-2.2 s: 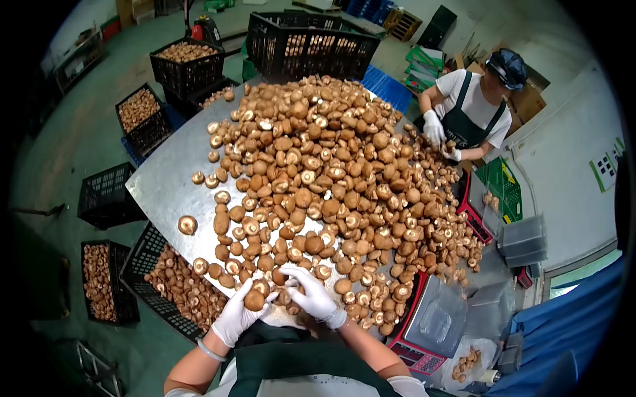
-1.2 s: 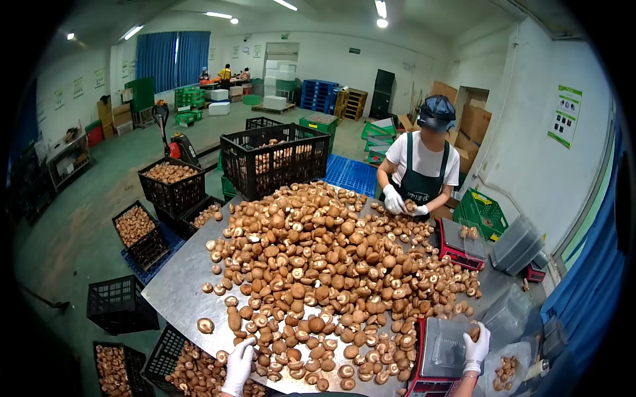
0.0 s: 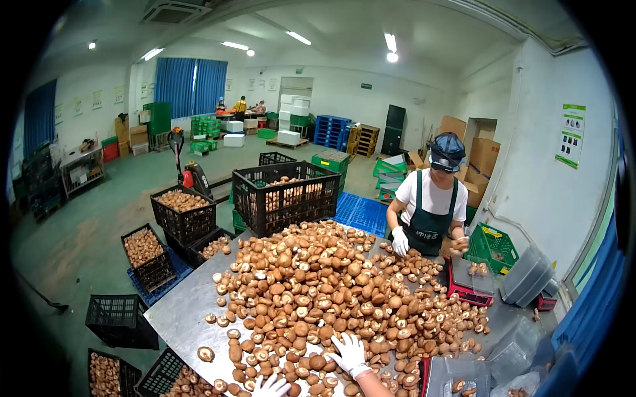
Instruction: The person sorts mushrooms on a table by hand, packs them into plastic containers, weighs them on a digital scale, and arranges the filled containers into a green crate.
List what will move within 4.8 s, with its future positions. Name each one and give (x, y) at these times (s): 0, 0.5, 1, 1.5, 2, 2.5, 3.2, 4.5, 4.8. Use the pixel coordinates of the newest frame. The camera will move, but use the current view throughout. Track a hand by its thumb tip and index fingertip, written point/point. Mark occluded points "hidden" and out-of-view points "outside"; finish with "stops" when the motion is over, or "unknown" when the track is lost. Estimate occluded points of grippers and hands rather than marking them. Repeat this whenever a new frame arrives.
left hand: outside/(286, 386) outside/(282, 383) outside/(275, 384) (282, 394)/(276, 377) (283, 392)/(277, 380) (283, 393)/(276, 379) (280, 394)/(272, 377) (306, 391)/(316, 388) (295, 377)/(311, 375)
right hand: (327, 355)/(332, 337) (326, 356)/(333, 339) (321, 365)/(328, 346) (324, 373)/(328, 356) (324, 370)/(329, 351) (326, 374)/(327, 359) (342, 383)/(346, 372) (319, 393)/(321, 374) (377, 347)/(388, 335)

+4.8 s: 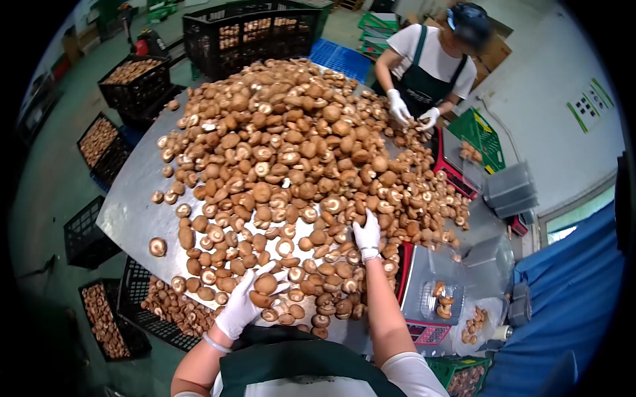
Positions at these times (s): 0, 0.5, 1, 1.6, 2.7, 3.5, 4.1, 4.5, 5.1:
pair of brown mushrooms: (262, 291) (251, 287) (186, 292) (232, 311) hidden hidden hidden hidden hidden
batch of brown mushrooms: hidden hidden hidden (277, 299) (277, 299) (201, 298) (183, 314) hidden hidden
batch of brown mushrooms: hidden hidden hidden (227, 240) (227, 240) (227, 240) (212, 253) (181, 284) (168, 315)
left hand: (254, 271)/(274, 263) (240, 270)/(257, 262) (191, 298)/(183, 277) (233, 294)/(240, 302) (153, 280)/(156, 273) (169, 294)/(170, 285) (165, 213)/(169, 216) (193, 254)/(198, 251) (213, 277)/(221, 262)
right hand: (353, 221)/(368, 207) (351, 227)/(348, 219) (282, 287)/(275, 282) (316, 306)/(329, 265) (326, 338)/(335, 300) (224, 326)/(204, 287) (253, 271)/(260, 221) (196, 307)/(184, 260) (221, 283)/(224, 255)

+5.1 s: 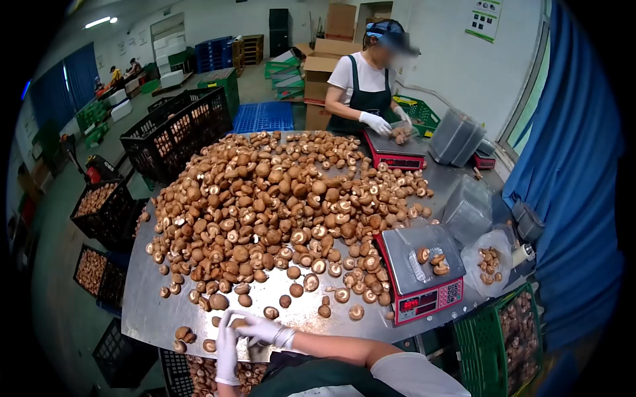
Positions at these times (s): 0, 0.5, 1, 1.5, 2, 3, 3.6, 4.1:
large heap of brown mushrooms: (258, 198) (258, 198) (242, 202) (235, 206) (245, 207) (250, 207) (237, 217) (237, 217)
left hand: (227, 326)/(229, 314) (256, 342)/(256, 334) (185, 286)/(176, 278) (186, 196)/(178, 190) (209, 194)/(206, 184) (250, 286)/(239, 271) (259, 341)/(238, 327) (257, 336)/(237, 324)
right hand: (236, 330)/(231, 310) (434, 247)/(439, 227) (278, 191)/(279, 166) (240, 159)/(243, 147) (248, 176)/(248, 161) (249, 272)/(240, 256) (300, 324)/(286, 304) (301, 282)/(300, 276)

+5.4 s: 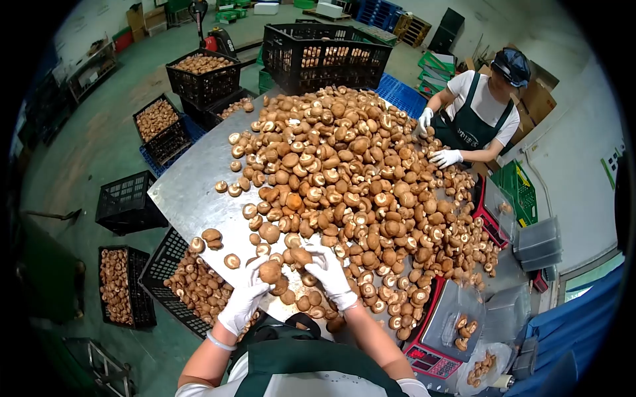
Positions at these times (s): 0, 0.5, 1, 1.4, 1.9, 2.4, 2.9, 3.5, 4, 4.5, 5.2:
small cluster of brown mushrooms: (208, 239) (208, 239) (208, 239) (208, 239) (208, 239) (208, 239) (208, 239) (207, 239) (191, 239) hidden hidden
handful of brown mushrooms: (284, 265) (287, 277) (288, 287) (289, 273) (302, 290) (324, 281) (326, 276) (330, 283) (330, 290) (373, 288) (459, 333)
large brown mushroom: (269, 232) (269, 232) (269, 232) (269, 232) (269, 232) (273, 232) (279, 250) (278, 285) stops
left hand: (270, 286)/(267, 259) (282, 284)/(283, 266) (296, 304)/(293, 275) (260, 260)/(280, 258) (291, 277)/(290, 260) (278, 242)/(277, 223) (260, 239)/(285, 244) (213, 245)/(191, 225) (197, 238)/(194, 232) (177, 256)/(171, 251) (246, 238)/(245, 228)
right hand: (305, 268)/(306, 248) (287, 291)/(286, 266) (312, 261)/(308, 250) (326, 263)/(305, 258) (303, 283)/(292, 271) (326, 281)/(322, 262) (334, 269)/(324, 259) (339, 275)/(322, 272) (340, 281)/(323, 276) (386, 283)/(383, 270) (409, 266)/(415, 262)

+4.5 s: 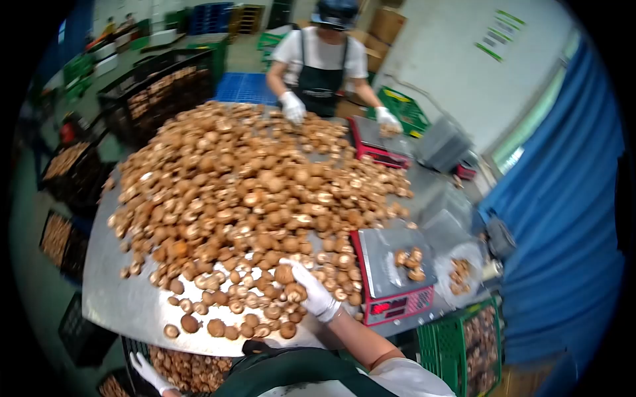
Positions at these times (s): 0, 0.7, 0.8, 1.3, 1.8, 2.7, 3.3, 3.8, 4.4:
handful of brown mushrooms: (290, 283) (405, 269) stops
handful of brown mushrooms: hidden hidden hidden hidden hidden (211, 317) (239, 299) (231, 309) (158, 358)
left hand: (136, 354)/(131, 353) (161, 308)/(156, 299) (187, 302)/(186, 293) (231, 296)/(241, 287) (203, 316)/(208, 305) (204, 318)/(208, 304) (222, 294)/(235, 286) (218, 296)/(229, 287) (148, 350)/(145, 339)
right hand: (293, 275)/(284, 264) (306, 246)/(311, 238) (281, 249)/(288, 236) (248, 265)/(251, 228) (264, 241)/(267, 217) (260, 274)/(256, 254) (286, 247)/(265, 248) (275, 261)/(260, 259) (214, 288)/(208, 262)

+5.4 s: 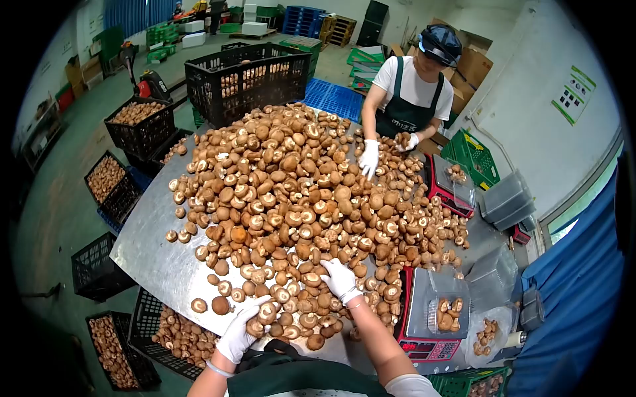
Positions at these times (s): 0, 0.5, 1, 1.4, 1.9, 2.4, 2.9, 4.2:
handful of brown mushrooms: (261, 320) (274, 324) (264, 326) (268, 323) (240, 320) (224, 324) (181, 341) (236, 345)
left hand: (255, 307)/(269, 299) (265, 307)/(283, 311) (253, 309)/(271, 312) (255, 308)/(274, 309) (223, 304)/(246, 302) (206, 305)/(230, 302) (160, 335)/(174, 322) (230, 338)/(237, 325)
right hand: (322, 272)/(325, 265) (290, 311)/(291, 298) (310, 259)/(311, 262) (296, 299)/(293, 291) (364, 271)/(353, 269) (325, 284)/(314, 273) (240, 310)/(235, 298) (237, 326)/(222, 315)

